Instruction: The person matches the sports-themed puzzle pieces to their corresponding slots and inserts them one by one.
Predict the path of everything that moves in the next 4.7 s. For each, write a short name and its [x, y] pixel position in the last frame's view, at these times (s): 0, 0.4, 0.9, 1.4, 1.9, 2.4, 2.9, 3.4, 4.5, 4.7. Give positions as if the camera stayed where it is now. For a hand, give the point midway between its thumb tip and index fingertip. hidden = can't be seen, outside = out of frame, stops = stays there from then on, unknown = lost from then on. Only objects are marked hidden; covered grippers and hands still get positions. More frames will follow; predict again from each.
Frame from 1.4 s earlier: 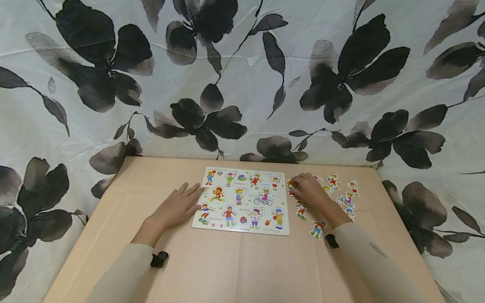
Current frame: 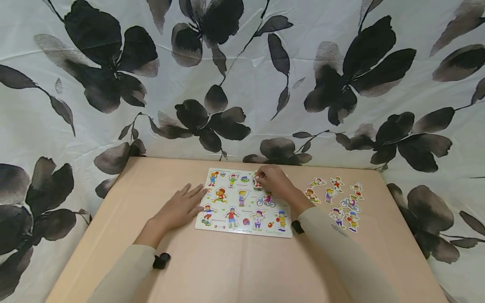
basketball player puzzle piece: [258, 181] [234, 179] [214, 178] stops
green-shirted child puzzle piece: [318, 182] [318, 182] [318, 182] [318, 182] [318, 182] [318, 182] [318, 182] hidden [298, 178] [285, 176]
right hand: [255, 179] [231, 177] [214, 176] [211, 178] [210, 178] [231, 174] [274, 173] [314, 180] [300, 176] [287, 175]

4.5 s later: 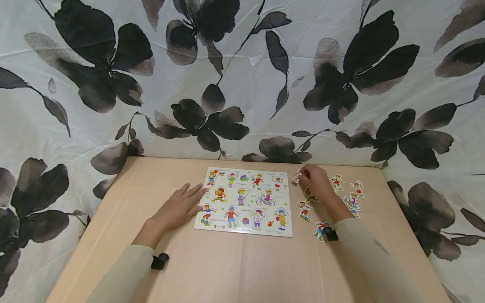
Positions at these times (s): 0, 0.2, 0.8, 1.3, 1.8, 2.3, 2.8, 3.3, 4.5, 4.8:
green-shirted child puzzle piece: [298, 178] [284, 176] [248, 178] [232, 179] stops
right hand: [299, 175] [286, 175] [247, 176] [232, 178] [229, 178] [228, 180] [230, 178] [260, 174] [338, 182] [339, 182]

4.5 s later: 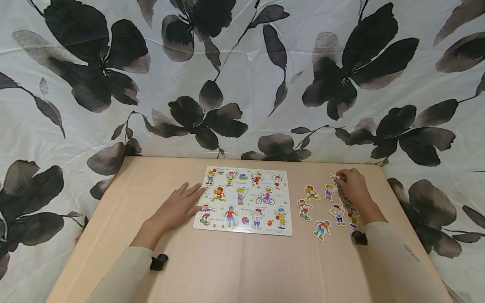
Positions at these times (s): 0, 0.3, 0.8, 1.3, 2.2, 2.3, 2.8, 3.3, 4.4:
red-shirted soccer player puzzle piece: [336, 180] [336, 180] [325, 176] [293, 179] [256, 180] stops
right hand: [337, 178] [338, 178] [328, 173] [294, 175] [256, 177] [255, 178] [258, 177] [287, 173] [362, 189]

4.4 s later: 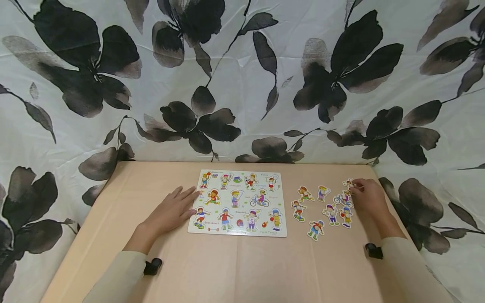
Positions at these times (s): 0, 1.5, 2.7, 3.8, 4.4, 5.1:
child with red paddle puzzle piece: [349, 185] [309, 180] [271, 183] stops
orange runner puzzle piece: [305, 194] [305, 194] [305, 194] [305, 194] [304, 194] [294, 189]
right hand: [353, 186] [310, 180] [270, 184] [294, 178] [303, 194] [296, 189]

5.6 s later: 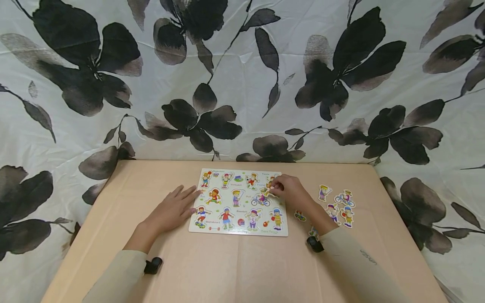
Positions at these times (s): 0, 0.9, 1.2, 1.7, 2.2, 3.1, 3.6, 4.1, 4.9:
orange runner puzzle piece: [268, 190] [227, 193] [216, 196] stops
blond child in purple trousers puzzle piece: [324, 193] [324, 193] [324, 193] [324, 193] [324, 193] [324, 193] [324, 193] [324, 193] [308, 188]
right hand: [270, 191] [223, 194] [214, 197] [211, 198] [212, 197] [278, 182] [317, 186] [324, 194] [309, 189]

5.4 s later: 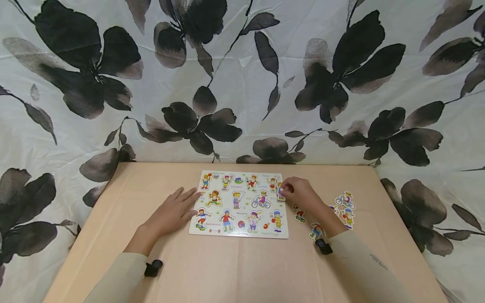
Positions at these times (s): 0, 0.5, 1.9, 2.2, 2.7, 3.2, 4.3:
blond child in purple trousers puzzle piece: [281, 191] [251, 193] [237, 199] stops
right hand: [281, 192] [250, 194] [237, 196] [253, 192] [292, 190] [332, 197] [340, 197]

